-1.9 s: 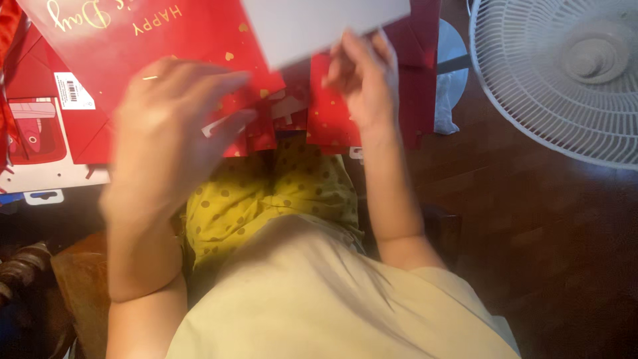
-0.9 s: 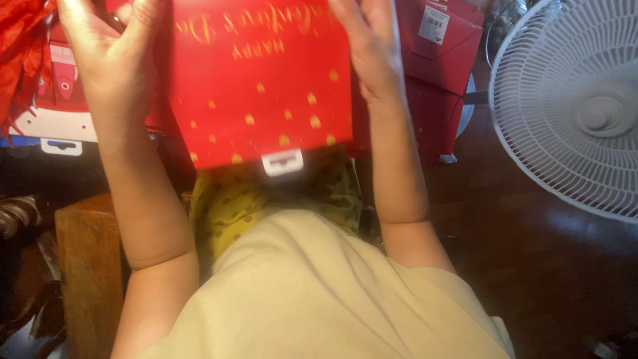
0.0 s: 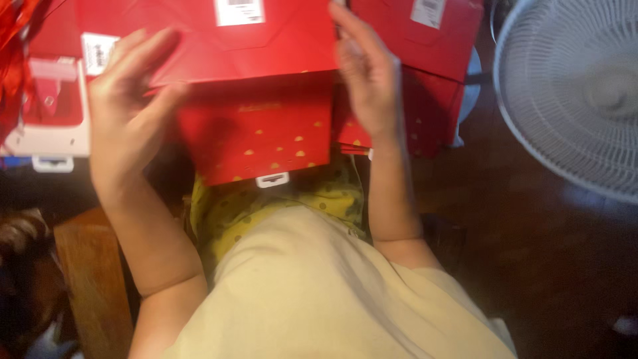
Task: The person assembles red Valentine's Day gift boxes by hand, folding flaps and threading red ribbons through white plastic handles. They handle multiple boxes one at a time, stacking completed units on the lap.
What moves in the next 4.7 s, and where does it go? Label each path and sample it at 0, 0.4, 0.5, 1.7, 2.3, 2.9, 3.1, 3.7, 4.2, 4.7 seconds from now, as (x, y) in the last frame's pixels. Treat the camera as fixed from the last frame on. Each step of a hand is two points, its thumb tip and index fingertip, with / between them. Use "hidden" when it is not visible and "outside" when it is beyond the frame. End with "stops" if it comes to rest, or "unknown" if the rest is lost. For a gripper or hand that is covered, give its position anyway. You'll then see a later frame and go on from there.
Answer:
red Valentine's gift bag: (254, 80) (342, 99) (392, 88) (416, 72) stops
red ribbon handle: hidden hidden (268, 68) (268, 68) (281, 74) (310, 91) (265, 87) (176, 81) (184, 80) (177, 87)
left hand: (189, 88)/(165, 33) (294, 77)/(273, 18) (346, 69)/(342, 15) (267, 79)/(245, 54) (283, 100)/(276, 99) (271, 60)/(270, 49) (257, 51)/(258, 48) (251, 60)/(240, 56) (252, 58)/(243, 54) (230, 44)/(220, 22)
right hand: (335, 40)/outside (420, 74)/(446, 39) (456, 73)/(478, 41) (297, 76)/(298, 45) (279, 66)/(270, 30) (281, 74)/(285, 30) (286, 67)/(297, 29) (274, 66)/(279, 49) (275, 68)/(279, 61) (288, 75)/(293, 52)

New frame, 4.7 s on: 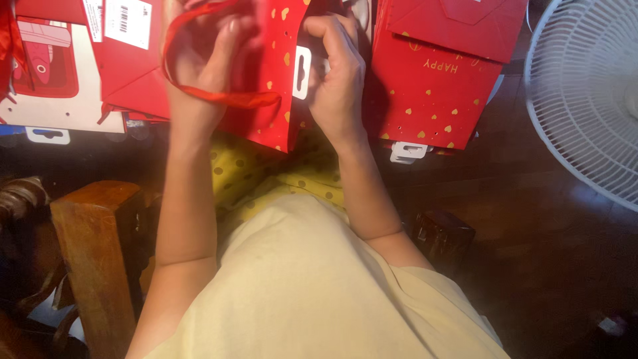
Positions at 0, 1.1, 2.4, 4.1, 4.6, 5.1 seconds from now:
red Valentine's gift bag: (199, 62) (196, 59) (198, 59) (213, 44) (214, 45) (219, 58)
red ribbon handle: (174, 65) (196, 54) (185, 82) hidden hidden hidden
left hand: (236, 17)/outside (255, 68)/(257, 60) (259, 75)/(252, 70) unknown
right hand: (299, 57)/(306, 31) (292, 90)/(301, 61) (291, 92)/(302, 76) (320, 55)/(335, 18) (344, 62)/(362, 17) (239, 35)/(232, 16)

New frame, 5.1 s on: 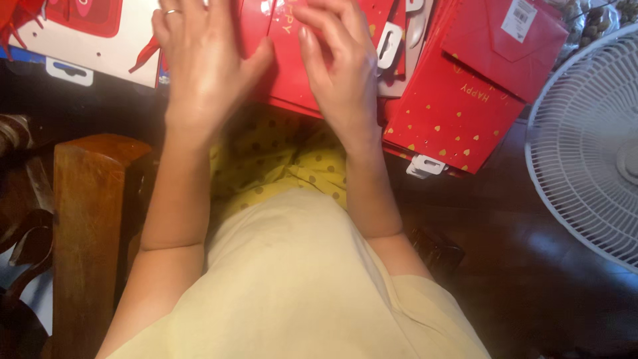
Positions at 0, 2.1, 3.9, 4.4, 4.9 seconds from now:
red Valentine's gift bag: (279, 45) (267, 41) outside stops
left hand: (266, 44)/outside (262, 33)/(255, 32) unknown
right hand: (307, 28)/(305, 9) outside (159, 106)/(134, 74) (154, 116)/(132, 91) (222, 113)/(209, 87)

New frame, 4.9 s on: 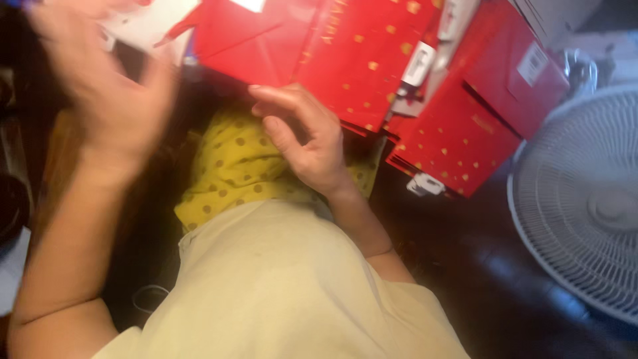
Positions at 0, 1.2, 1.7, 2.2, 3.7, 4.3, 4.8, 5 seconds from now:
red Valentine's gift bag: (319, 45) (332, 93) (299, 55) (256, 37) (266, 44) (278, 43) (274, 43) (268, 42)
red ribbon handle: hidden hidden (374, 89) (361, 71) (325, 63) (324, 63) (291, 54) (281, 51)
left hand: (168, 43)/(137, 0) (378, 215)/(391, 206) (329, 97)/(348, 90) (336, 87)/(327, 83) (330, 91)/(328, 83) (338, 102)/(342, 64) (335, 75)/(335, 74) (325, 71)/(322, 73)
right hand: (269, 120)/(262, 96) (412, 125)/(421, 96) (410, 99)/(440, 73) (374, 91)/(386, 69) (384, 124)/(419, 103) (372, 109)/(393, 110) (375, 104)/(377, 96) (366, 91)/(373, 86)

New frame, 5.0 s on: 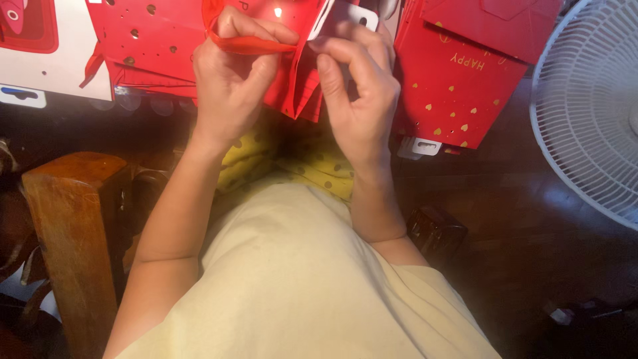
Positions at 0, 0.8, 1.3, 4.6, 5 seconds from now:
red Valentine's gift bag: (199, 35) (203, 39) (204, 41) (226, 22) outside
red ribbon handle: (222, 40) (216, 34) (209, 41) outside outside
left hand: (273, 47)/(271, 51) (274, 54)/(262, 37) (279, 51)/(273, 48) outside outside
right hand: (320, 57)/(327, 48) (295, 75)/(313, 54) (307, 72)/(319, 60) outside outside

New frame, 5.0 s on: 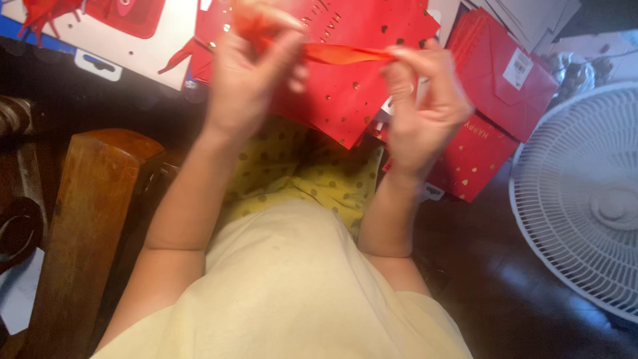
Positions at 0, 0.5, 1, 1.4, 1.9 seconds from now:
red Valentine's gift bag: (329, 55) (329, 55) (329, 55) (304, 55) (378, 45)

